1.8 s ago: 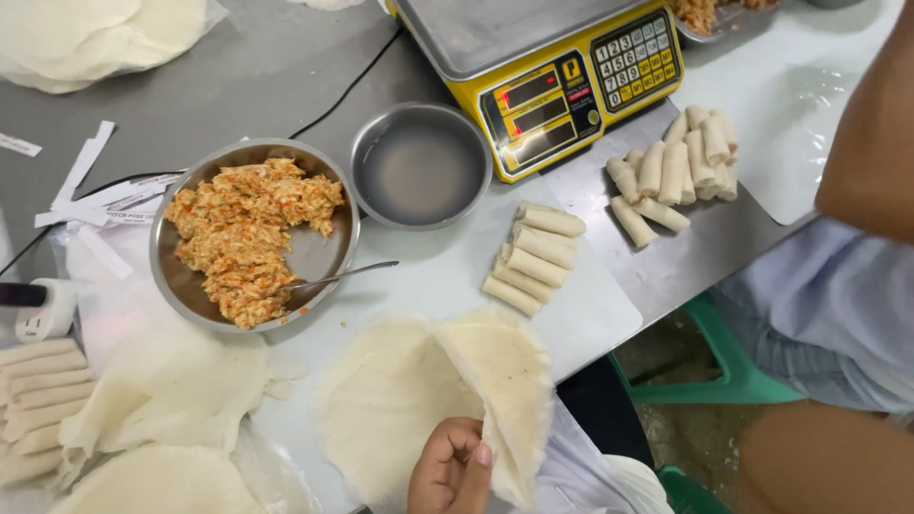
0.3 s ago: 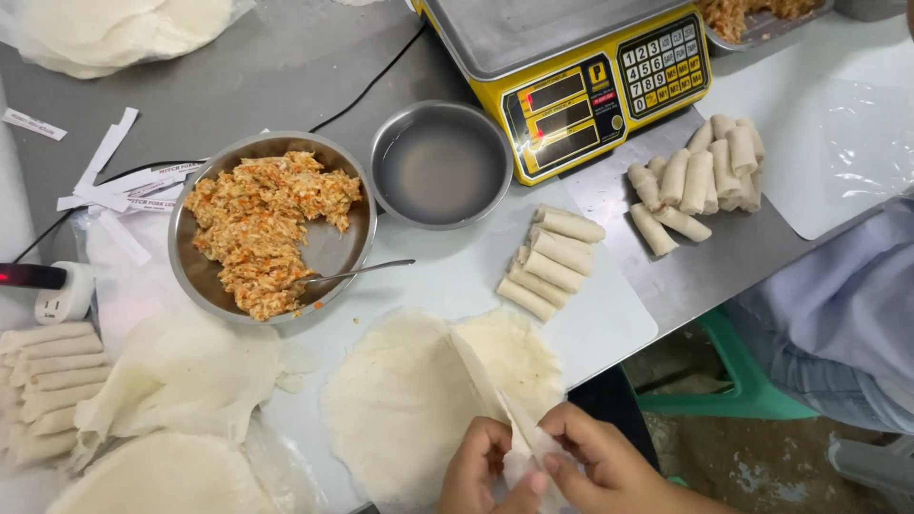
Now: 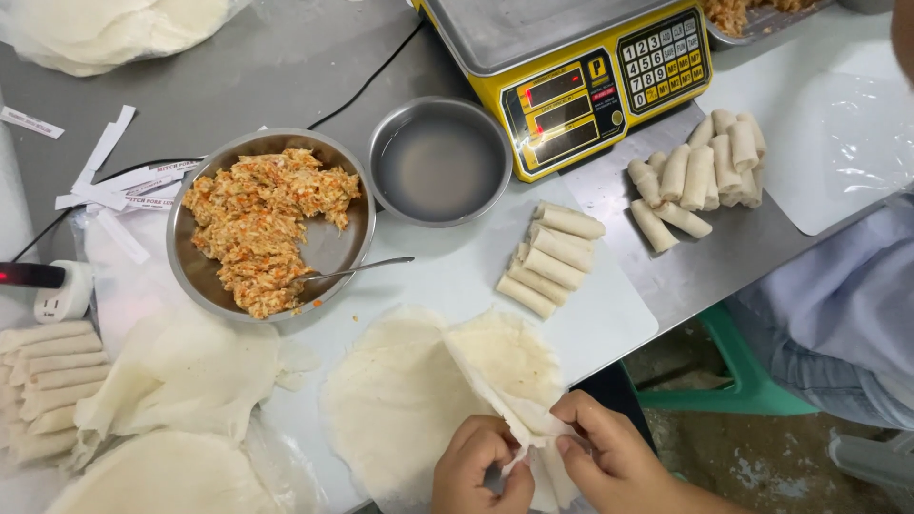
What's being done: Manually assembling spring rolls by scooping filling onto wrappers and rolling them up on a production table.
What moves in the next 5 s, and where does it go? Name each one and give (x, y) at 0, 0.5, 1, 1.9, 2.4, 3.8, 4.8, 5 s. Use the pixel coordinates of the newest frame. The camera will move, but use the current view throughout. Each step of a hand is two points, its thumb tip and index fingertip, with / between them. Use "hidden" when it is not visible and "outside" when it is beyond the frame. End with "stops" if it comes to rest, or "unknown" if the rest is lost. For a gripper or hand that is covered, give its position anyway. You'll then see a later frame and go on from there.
thin stack of round spring roll wrappers: (517, 400) (522, 406) (534, 417) (522, 407) (511, 399) (548, 447) (543, 434) (544, 436)
single translucent spring roll wrapper: hidden (502, 398) (512, 403) (500, 400) (493, 392) (490, 439) (514, 413) (507, 414)
left hand: (521, 463)/(499, 480) (493, 469)/(494, 478) (497, 453)/(489, 469) (505, 443)/(488, 472) (509, 454)/(509, 476) (490, 469)/(463, 419) (469, 459)/(485, 454) (495, 458)/(469, 440)
right hand: (558, 438)/(550, 436) (563, 425)/(543, 403) (558, 414)/(542, 400) (540, 448)/(530, 420) (541, 422)/(527, 389) (570, 429)/(536, 419) (559, 416)/(540, 412) (563, 423)/(540, 425)

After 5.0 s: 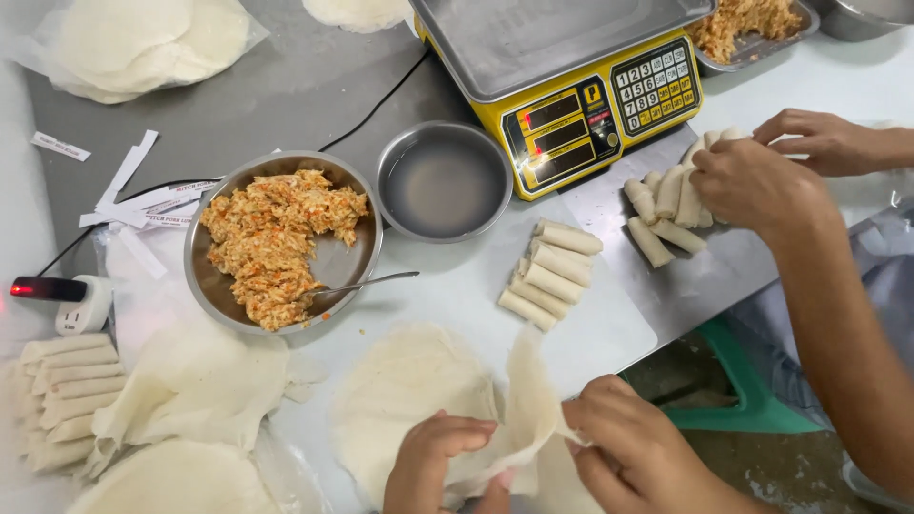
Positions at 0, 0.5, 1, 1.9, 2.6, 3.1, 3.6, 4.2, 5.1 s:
thin stack of round spring roll wrappers: (550, 443) (531, 459) (539, 460) (556, 480) (571, 457) (543, 501) (529, 473) (532, 487) (558, 449)
single translucent spring roll wrapper: (514, 421) (506, 424) (466, 425) (494, 467) (486, 444) (465, 454) (463, 427) (459, 437) (425, 397)
left hand: (503, 465)/(477, 447) (503, 455)/(501, 466) (529, 479)/(529, 472) (487, 477)/(485, 457) (457, 473)/(430, 477) (522, 486)/(469, 512) (490, 481)/(518, 487) (516, 492)/outside (437, 470)/(414, 507)
right hand: (569, 430)/(547, 432) (569, 458)/(536, 460) (553, 444)/(550, 441) (585, 454)/(543, 447) (579, 432)/(599, 439) (568, 501)/(529, 467) (530, 470)/(527, 429) outside/(536, 482) (623, 419)/(610, 397)

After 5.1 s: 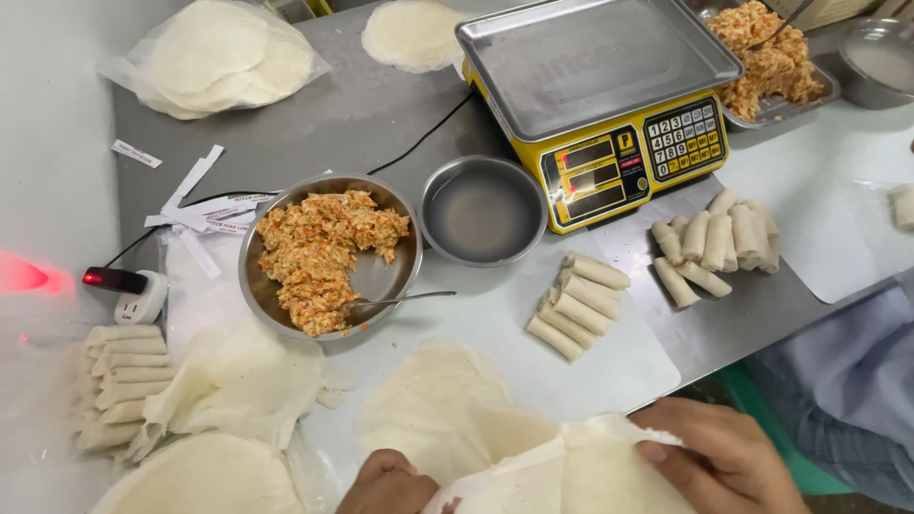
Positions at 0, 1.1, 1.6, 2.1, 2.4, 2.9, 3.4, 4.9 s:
thin stack of round spring roll wrappers: (578, 474) hidden (178, 479) stops
single translucent spring roll wrapper: (464, 421) (464, 421) (495, 404) (546, 400) (540, 409) (529, 437) (512, 427) (525, 438)
right hand: (646, 446)/(634, 423) (317, 468)/(295, 443) (517, 398)/(494, 378) (571, 390)/(545, 352) (575, 417)/(542, 367) (547, 479)/(501, 418) (530, 465)/(520, 441) (528, 460)/(516, 454)

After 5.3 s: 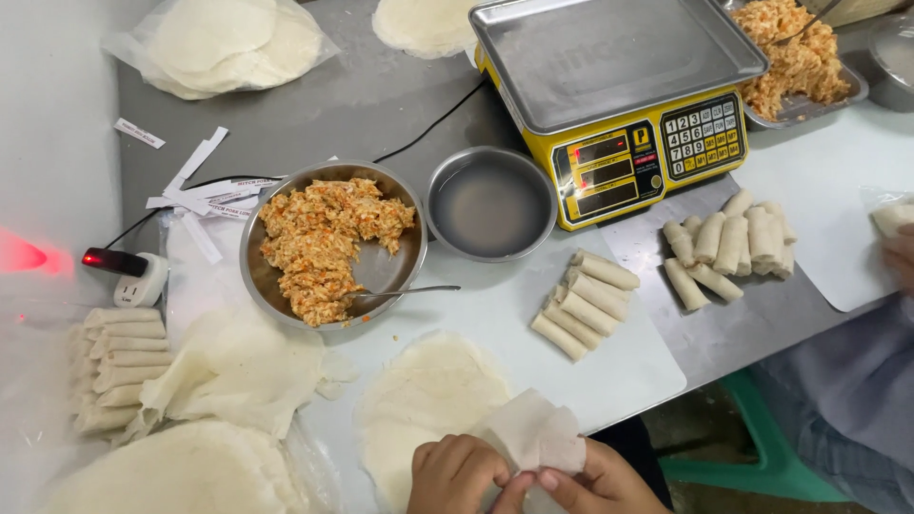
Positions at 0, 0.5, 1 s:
left hand: (527, 471)/(495, 496) (507, 460)/(496, 497) (496, 466)/(491, 508)
right hand: (539, 475)/(516, 460) (541, 469)/(527, 466) (577, 455)/(577, 435)

